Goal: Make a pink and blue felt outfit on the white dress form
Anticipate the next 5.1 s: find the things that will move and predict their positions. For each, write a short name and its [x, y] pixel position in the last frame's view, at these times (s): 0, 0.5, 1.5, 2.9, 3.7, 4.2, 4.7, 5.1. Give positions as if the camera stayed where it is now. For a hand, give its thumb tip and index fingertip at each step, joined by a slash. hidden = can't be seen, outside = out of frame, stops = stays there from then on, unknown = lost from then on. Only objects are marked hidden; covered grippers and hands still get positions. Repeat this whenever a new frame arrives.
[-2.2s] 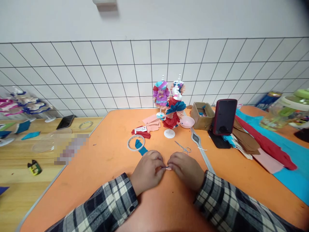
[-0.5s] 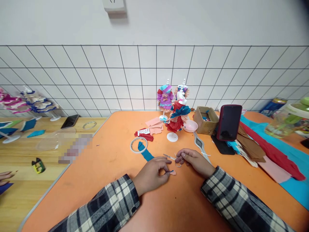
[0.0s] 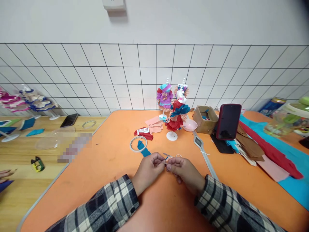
small pink and blue felt piece: [166, 164] [167, 164] [171, 180] [172, 172] [171, 173] [170, 171] stops
left hand: [165, 163]/[165, 165] [166, 163]/[168, 166] [166, 176]/[172, 182] [171, 171]/[168, 174] [166, 175]/[166, 174] [167, 171]/[169, 174] [171, 173]/[169, 176] [168, 167]/[167, 171]
right hand: [166, 166]/[167, 167] [167, 163]/[167, 166] [171, 172]/[170, 166] [169, 172]/[171, 163] [169, 171]/[169, 173] [170, 170]/[170, 171] [171, 173]/[168, 174] [176, 173]/[169, 169]

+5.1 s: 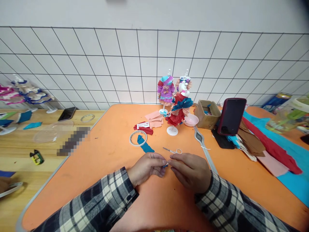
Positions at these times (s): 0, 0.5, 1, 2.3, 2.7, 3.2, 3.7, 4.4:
small pink and blue felt piece: [167, 165] [169, 164] [168, 163] [169, 163] [165, 159] [163, 153] [160, 149] [165, 157]
small silver scissors: [172, 151] [172, 151] [172, 151] [172, 151] [174, 152] [174, 149] [172, 161] [171, 169]
left hand: [168, 162]/[166, 165] [171, 164]/[170, 169] [170, 160]/[168, 167] [170, 163]/[173, 167] [168, 159]/[167, 164] [165, 155]/[163, 159] [161, 151]/[161, 155] [165, 157]/[165, 161]
right hand: [176, 167]/[169, 164] [168, 165]/[167, 153] [170, 161]/[170, 160] [168, 163]/[170, 163] [178, 155]/[174, 152] [182, 155]/[178, 155] [168, 171]/[170, 165] [166, 179]/[169, 171]

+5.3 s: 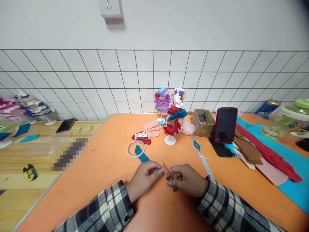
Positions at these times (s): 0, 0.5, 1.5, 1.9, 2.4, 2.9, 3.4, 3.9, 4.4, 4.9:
small pink and blue felt piece: [163, 169] [165, 167] [167, 185] [168, 194] [169, 181] [167, 170] [163, 167] [160, 164] [159, 161] [162, 168]
small silver scissors: [168, 173] [178, 164] [175, 161] [175, 161] [175, 161] [175, 161] [175, 162] [176, 164] [169, 181] [168, 184]
left hand: [164, 170]/[163, 176] [165, 169]/[167, 170] [169, 193]/[160, 150] [172, 202]/[162, 151] [167, 182]/[163, 152] [166, 172]/[167, 174] [163, 168]/[163, 172] [160, 165]/[159, 168] [160, 163]/[161, 165] [163, 168]/[162, 172]
right hand: [169, 185]/[168, 182] [179, 171]/[177, 166] [168, 170]/[162, 182] [173, 194]/[165, 192] [171, 178]/[172, 177] [169, 169]/[167, 167] [184, 168]/[180, 168] [182, 166]/[178, 165] [166, 192]/[168, 181] [166, 195]/[168, 181]

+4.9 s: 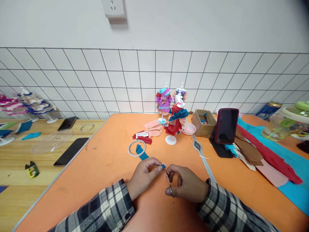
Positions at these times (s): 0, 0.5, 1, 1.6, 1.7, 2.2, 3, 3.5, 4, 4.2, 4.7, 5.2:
small pink and blue felt piece: [163, 167] [163, 169] [163, 172] [163, 171] [163, 171] [160, 159] [158, 157] [159, 159] [163, 164] [165, 169] stops
small silver scissors: [169, 182] [170, 182] [169, 181] [170, 180] [170, 180] [182, 161] [181, 172] [181, 172] [181, 172] hidden hidden hidden
left hand: [164, 167]/[163, 171] [164, 170]/[162, 174] [164, 173]/[164, 176] [164, 172]/[164, 175] [163, 171]/[164, 174] [160, 160]/[162, 162] [160, 162]/[161, 159] [160, 160]/[161, 162] [163, 167]/[164, 169] [166, 172]/[167, 173] [165, 168]/[167, 170] [165, 168]/[165, 170]
right hand: [167, 194]/[168, 180] [166, 195]/[169, 185] [168, 196]/[173, 189] [170, 195]/[173, 190] [171, 191]/[174, 187] [182, 168]/[183, 165] [170, 171]/[167, 174] [208, 118]/[204, 115] [176, 160]/[172, 157] [167, 169]/[166, 167] [169, 169]/[169, 170] [167, 169]/[169, 171]

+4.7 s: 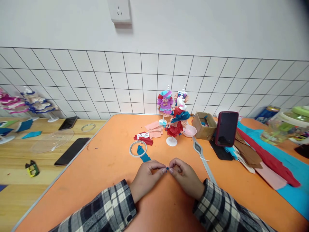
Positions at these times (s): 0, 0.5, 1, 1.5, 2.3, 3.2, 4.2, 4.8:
left hand: [167, 169]/[168, 171] [167, 168]/[167, 171] [169, 172]/[168, 173] [170, 171]/[169, 171] [169, 174]/[167, 172] [171, 176]/[169, 181] [168, 171]/[169, 170] [169, 170]/[167, 172]

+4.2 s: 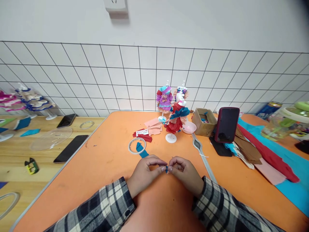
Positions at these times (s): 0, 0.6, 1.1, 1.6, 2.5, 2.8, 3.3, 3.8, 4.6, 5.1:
small pink and blue felt piece: [167, 169] [167, 170] [166, 166] [165, 167] [164, 166] [165, 163] [164, 162] [164, 163] [175, 134] [174, 130]
left hand: [167, 168]/[167, 167] [167, 167]/[165, 169] [165, 165]/[163, 167] [164, 166]/[164, 162] [164, 163]/[163, 164] [167, 168]/[165, 167] [164, 166]/[164, 167] [163, 165]/[162, 166] [172, 136]/[172, 132] [167, 137]/[169, 140]
right hand: [167, 168]/[170, 170] [167, 167]/[170, 168] [169, 163]/[167, 159] [167, 164]/[166, 167] [165, 166]/[167, 167] [167, 163]/[168, 164] [168, 163]/[168, 163] [166, 164]/[166, 163] [176, 133]/[176, 136] [177, 129]/[177, 133]

